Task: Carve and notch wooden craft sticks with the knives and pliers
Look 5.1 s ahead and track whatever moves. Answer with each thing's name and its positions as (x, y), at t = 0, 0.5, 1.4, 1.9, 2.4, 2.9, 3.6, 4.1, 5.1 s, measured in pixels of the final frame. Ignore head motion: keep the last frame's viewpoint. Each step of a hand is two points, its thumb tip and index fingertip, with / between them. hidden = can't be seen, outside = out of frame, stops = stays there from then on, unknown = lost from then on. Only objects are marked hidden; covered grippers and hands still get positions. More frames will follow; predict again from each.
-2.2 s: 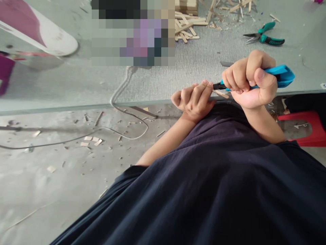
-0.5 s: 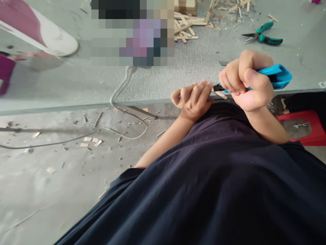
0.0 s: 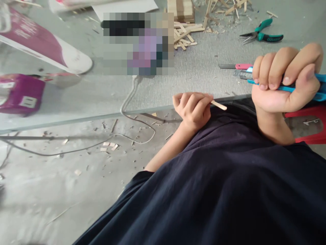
blue utility knife: (285, 83) (290, 94) (260, 99) (257, 92) (253, 89) (251, 82) (248, 77) (248, 71) (251, 79)
wooden craft stick: (216, 104) (215, 88) (220, 97) (217, 93) stops
left hand: (210, 99)/(208, 99) (219, 99)/(213, 93) (218, 101)/(211, 96) (219, 103)/(213, 92) (222, 100)/(222, 87) stops
right hand: (309, 52)/(288, 80) outside/(281, 62) (266, 73)/(256, 96) (256, 64)/(254, 87) (258, 76)/(253, 91) (268, 64)/(256, 85) (250, 55)/(250, 78) (238, 36)/(250, 64) (259, 61)/(256, 81)

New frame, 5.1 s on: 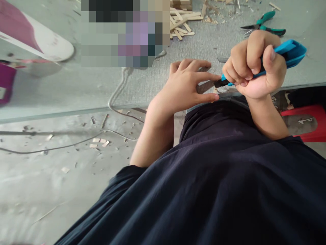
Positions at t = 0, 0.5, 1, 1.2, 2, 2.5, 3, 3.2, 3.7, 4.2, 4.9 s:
blue utility knife: hidden hidden (275, 61) (300, 52) (282, 60) (277, 54) stops
small pink-handled knife: (243, 62) (243, 62) (243, 62) (243, 62) (243, 62) (235, 63) (238, 57) (236, 53) (238, 93) (232, 97) (227, 100)
wooden craft stick: (216, 90) (216, 89) (216, 87) (217, 87) (205, 89) (214, 78) (223, 88) (215, 78) (211, 82) (210, 82) (213, 87)
left hand: (221, 94)/(220, 84) (220, 93)/(219, 83) (218, 98)/(218, 82) (217, 98)/(220, 83) (205, 93)/(204, 95) (205, 83)/(204, 78) (217, 88)/(214, 89) (215, 86)/(209, 90) (218, 90)/(209, 93) (219, 95)/(211, 85) (215, 100)/(211, 86)
right hand: (269, 48)/(259, 75) (268, 36)/(258, 67) unknown

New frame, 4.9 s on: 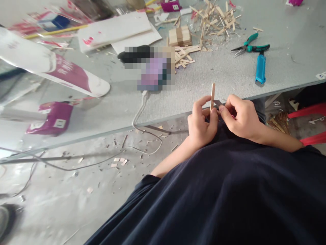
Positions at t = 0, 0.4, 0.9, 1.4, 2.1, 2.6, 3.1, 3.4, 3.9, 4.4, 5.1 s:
small pink-handled knife: (223, 108) (227, 115) (232, 121) (230, 114) (226, 113) (225, 102) (206, 63) (212, 57) (223, 44) (229, 42) (220, 26)
wooden craft stick: (212, 99) (216, 99) (216, 100) (232, 107) (229, 108) (220, 94) (203, 58) (196, 48) (211, 19) (214, 31) (209, 34)
left hand: (215, 109)/(211, 98) (210, 111)/(208, 95) (211, 111)/(209, 97) (212, 116)/(220, 114) (215, 112)/(219, 113) (214, 104)/(218, 109) (205, 70)/(207, 78) (203, 60)/(202, 68) (210, 41)/(213, 49) (210, 45)/(213, 49) (210, 42)/(211, 48)
right hand: (218, 109)/(230, 114) (220, 108)/(229, 114) (214, 104)/(227, 111) (227, 117)/(232, 118) (228, 113)/(228, 116) (222, 101)/(227, 108) (205, 65)/(210, 68) (197, 57)/(205, 58) (208, 30)/(217, 39) (218, 2)/(214, 24) (216, 28)/(215, 29)

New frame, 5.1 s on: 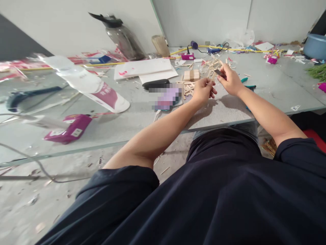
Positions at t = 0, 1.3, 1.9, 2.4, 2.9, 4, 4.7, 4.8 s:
small pink-handled knife: (221, 74) hidden (222, 96) stops
wooden craft stick: (212, 77) (170, 40) (207, 109) (209, 111) (208, 112) (203, 106) (206, 109) (214, 117)
wooden craft stick: hidden hidden (223, 85) (210, 113) (208, 115) (203, 114) (203, 116) (209, 121)
left hand: (213, 82)/(213, 85) (169, 48)/(177, 57) (201, 114)/(206, 116) (202, 117)/(207, 117) (201, 116)/(206, 116) (200, 117)/(204, 108) (202, 116)/(206, 110) (206, 119)/(211, 115)
right hand: (217, 74)/(217, 74) (190, 94)/(192, 88) (218, 78)/(225, 82) (215, 111)/(212, 112) (213, 116)/(209, 118) (203, 113)/(208, 120) (203, 115)/(205, 123) (211, 122)/(208, 126)

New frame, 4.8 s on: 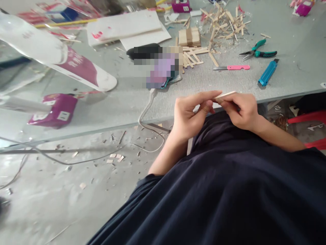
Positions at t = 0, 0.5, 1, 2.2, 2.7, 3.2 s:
wooden craft stick: (224, 96) (230, 123) (229, 110) (228, 106) (232, 104) (251, 133)
wooden craft stick: (216, 101) (231, 112) (232, 106) (228, 114) (228, 115) hidden
left hand: (213, 99)/(220, 93) (238, 123)/(228, 117) (237, 119)/(230, 109) (226, 118)/(224, 122) (225, 117)/(226, 119) (236, 130)/(236, 134)
right hand: (220, 103)/(215, 107) (227, 117)/(223, 117) (227, 109)/(229, 115) (226, 114)/(230, 124) (229, 114)/(227, 120) (228, 132)/(226, 134)

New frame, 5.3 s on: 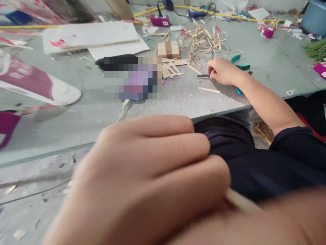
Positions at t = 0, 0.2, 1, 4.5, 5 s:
small pink-handled knife: (211, 76) (216, 66) (229, 123) (242, 55) hidden
wooden craft stick: hidden (225, 109) (212, 115) (94, 59) (96, 70)
right hand: (212, 76)/(208, 76) (213, 70)/(215, 68) (225, 126)/(227, 122) (230, 59)/(236, 56) unknown

